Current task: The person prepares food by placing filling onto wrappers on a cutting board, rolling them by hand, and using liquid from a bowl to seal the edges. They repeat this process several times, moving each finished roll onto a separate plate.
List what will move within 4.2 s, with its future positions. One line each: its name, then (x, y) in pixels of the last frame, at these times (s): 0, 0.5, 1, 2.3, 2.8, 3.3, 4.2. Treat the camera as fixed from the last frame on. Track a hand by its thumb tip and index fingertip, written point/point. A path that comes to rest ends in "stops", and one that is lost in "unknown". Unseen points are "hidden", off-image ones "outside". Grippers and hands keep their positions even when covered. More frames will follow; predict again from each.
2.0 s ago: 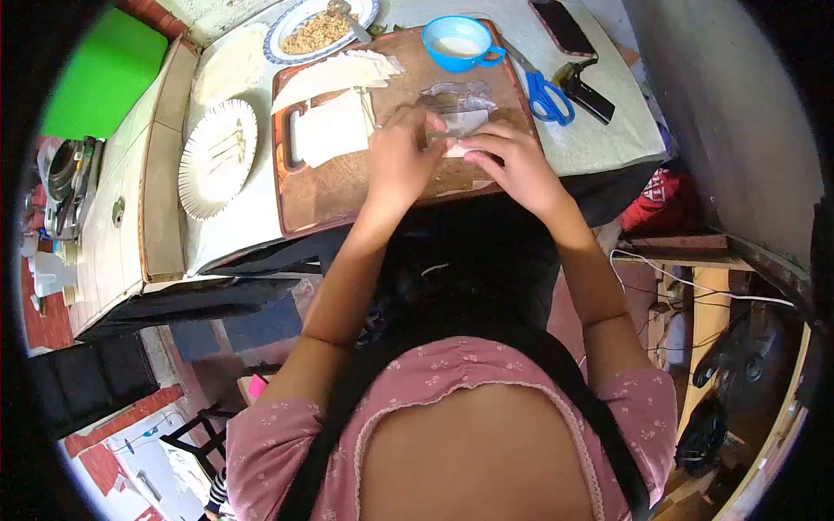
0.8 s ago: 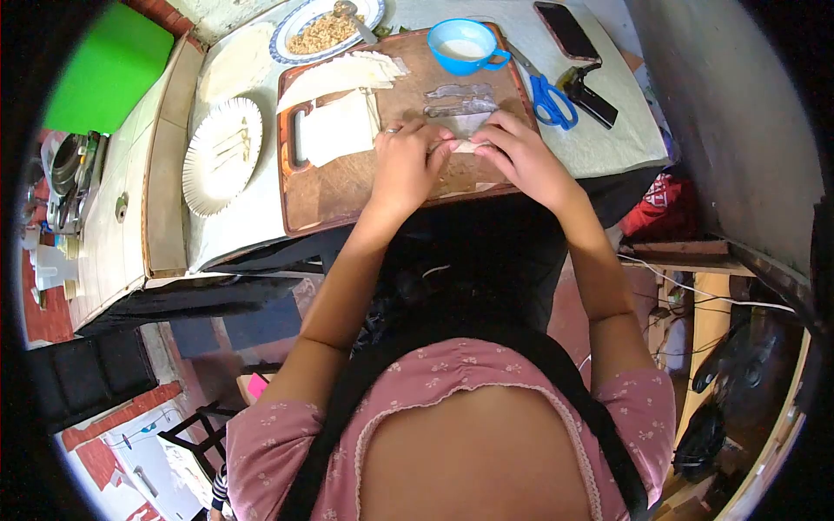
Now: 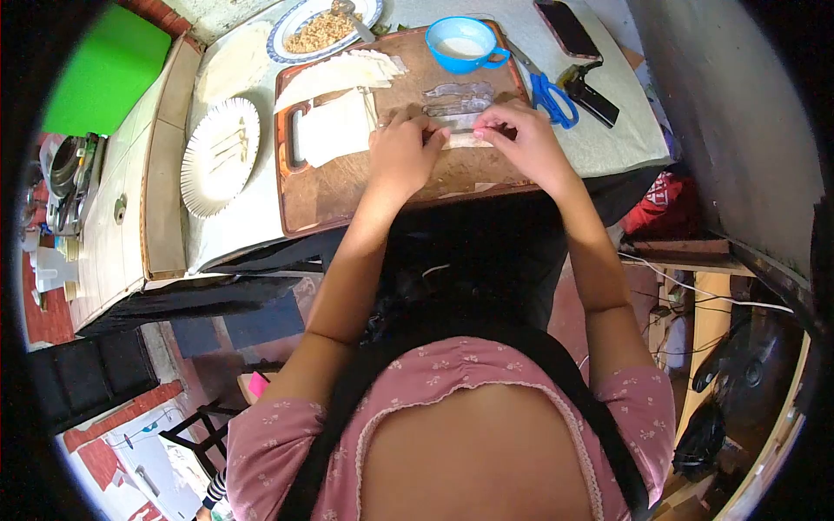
left hand: (448, 132)/(434, 130) (453, 144)/(443, 134) (447, 137)/(441, 131) (463, 158)/(449, 127) (455, 161)/(450, 134) stops
right hand: (478, 132)/(481, 123) (480, 150)/(484, 135) (480, 140)/(484, 128) (430, 61)/(453, 44) (475, 127)/(472, 104) (476, 135)/(467, 118) (508, 125)/(492, 116)

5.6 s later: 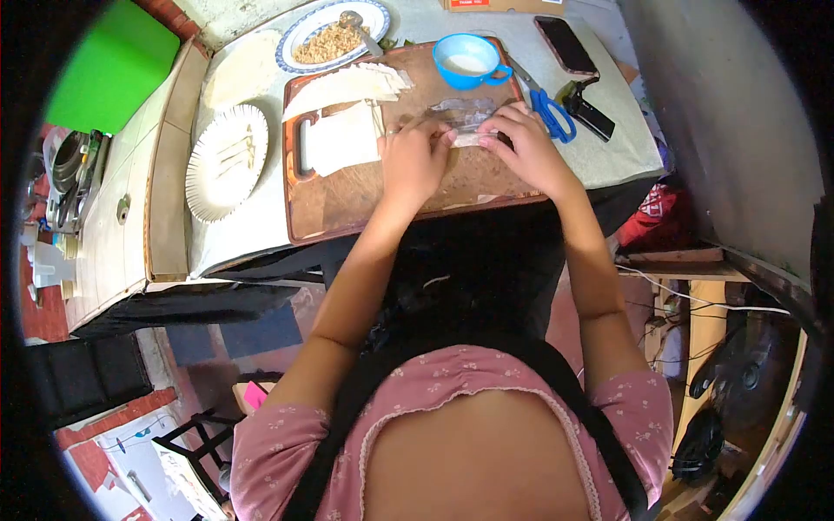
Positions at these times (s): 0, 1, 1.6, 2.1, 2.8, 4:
rolled spring roll: (465, 139) (467, 132) (467, 128) (462, 120) (464, 151) (462, 149)
left hand: (452, 135)/(441, 134) (454, 135)/(447, 129) (454, 136)/(447, 127) (448, 129)/(443, 116) (454, 160)/(454, 144) (450, 157)/(450, 142)
right hand: (482, 142)/(486, 131) (479, 139)/(484, 125) (477, 135)/(479, 120) (475, 128)/(475, 111) (481, 155)/(477, 129) (484, 155)/(485, 133)

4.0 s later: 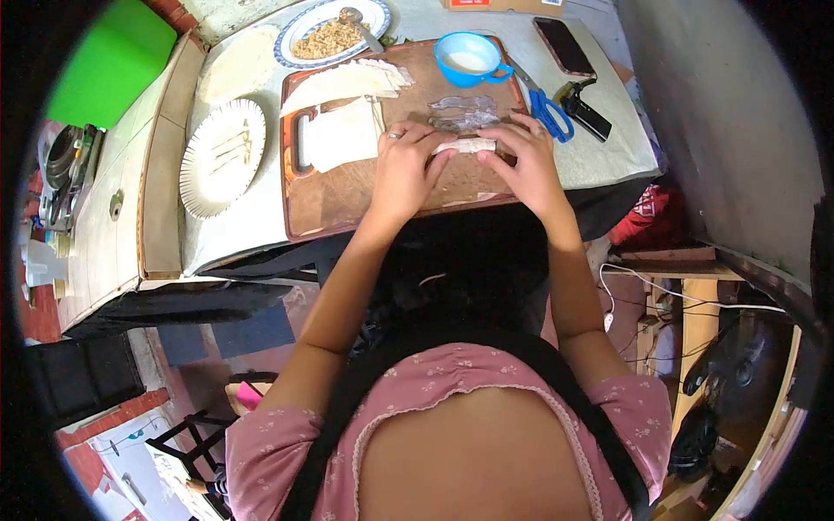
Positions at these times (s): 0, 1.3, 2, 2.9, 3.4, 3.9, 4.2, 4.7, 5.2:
rolled spring roll: (464, 146) (477, 176) (302, 159) (229, 183) (231, 171) stops
square wrapper sheet: (344, 134) (344, 134) (344, 134) (344, 134) (344, 134) (344, 134) (354, 132) (355, 132) (374, 116)
left hand: (450, 155)/(451, 140) (456, 185)/(459, 172) (286, 161)/(286, 162) (214, 177)/(204, 182) (348, 125)/(339, 105) (359, 120)/(349, 103) (358, 118)/(349, 108) (354, 115)/(347, 112) (365, 113)/(352, 102)
right hand: (484, 153)/(485, 131) (506, 185)/(521, 145) (536, 144)/(538, 124) (566, 129)/(552, 119) (562, 130)/(549, 121) (558, 131)/(545, 123) (563, 131)/(550, 122) (562, 131)/(548, 123) (541, 135)/(529, 118)

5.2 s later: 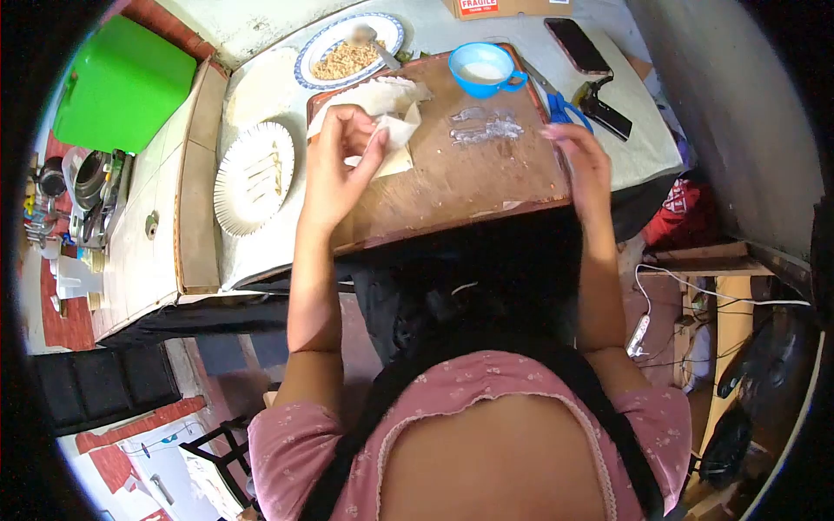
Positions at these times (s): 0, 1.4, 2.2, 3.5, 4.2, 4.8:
square wrapper sheet: (390, 138) (486, 149) stops
curved wrapper offcut: (366, 98) (363, 103) (439, 140) (495, 170) (492, 182) (492, 182)
left hand: (384, 133)/(370, 123) (332, 102)/(326, 97) (438, 125)/(444, 114) (457, 174)/(448, 164) (486, 208)/(483, 191) (365, 189)/(360, 178)
right hand: (559, 140)/(546, 124) (565, 126)/(556, 120) (504, 142)/(502, 104) (524, 178)/(535, 150) (556, 135)/(547, 131) (340, 57)/(337, 41)

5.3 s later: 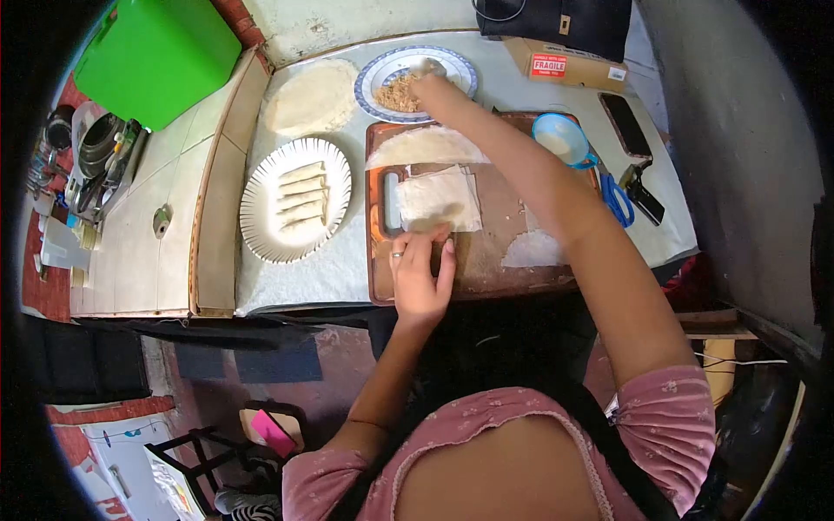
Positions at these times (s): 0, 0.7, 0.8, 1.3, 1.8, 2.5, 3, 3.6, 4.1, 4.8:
pinch of filling: hidden (427, 75) (425, 75) (427, 68) (444, 40) (547, 236) (557, 245) (566, 246) (556, 248) (555, 251)
left hand: (448, 246)/(444, 230) (448, 246)/(442, 231) (446, 245)/(441, 231) (448, 245)/(442, 231) (448, 246)/(444, 233) (541, 269)/(529, 250) (551, 262)/(553, 225) (554, 257)/(558, 235) (549, 265)/(550, 240) (561, 263)/(557, 238)
right hand: (419, 102)/(417, 99) (424, 58)/(426, 55) (423, 61)/(425, 58) (429, 56)/(431, 54) (446, 33)/(441, 30) (555, 254)/(548, 240) (572, 252)/(566, 233) (579, 268)/(571, 231) (575, 245)/(568, 227) (569, 248)/(566, 239)

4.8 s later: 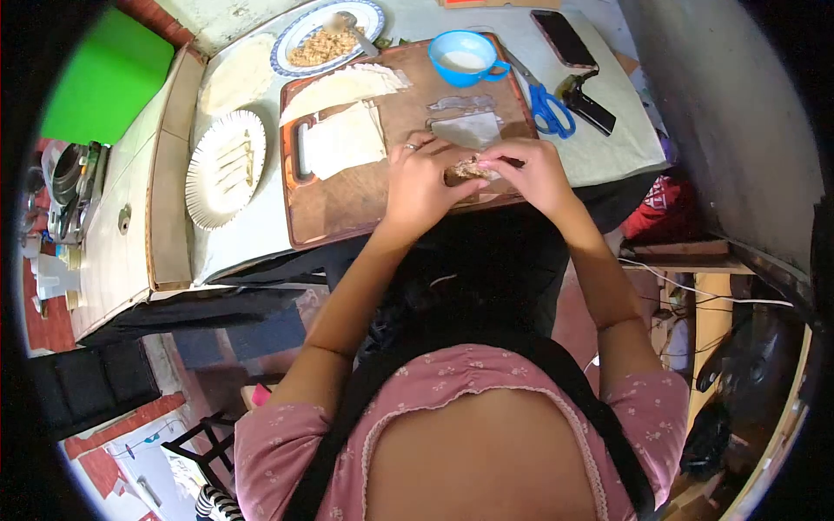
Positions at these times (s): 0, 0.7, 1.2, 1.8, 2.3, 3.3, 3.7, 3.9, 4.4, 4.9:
pinch of filling: (470, 168) (479, 164) (470, 165) (469, 166) (464, 167) (479, 166) (482, 163) (487, 164) (466, 165) (469, 170)
left hand: (479, 180)/(469, 153) (465, 176)/(467, 165) (463, 182)/(457, 156) (445, 193)/(439, 161) (446, 183)/(442, 168) (473, 171)/(471, 161) (470, 170)/(467, 164) (470, 175)/(468, 166) (440, 183)/(437, 162) (462, 183)/(462, 165)
right hand: (486, 162)/(483, 154) (487, 171)/(478, 146) (496, 170)/(487, 142) (504, 172)/(495, 150) (485, 177)/(475, 160) (487, 178)/(482, 155) (504, 168)/(491, 151) (517, 166)/(506, 151) (499, 175)/(490, 155) (481, 176)/(473, 159)

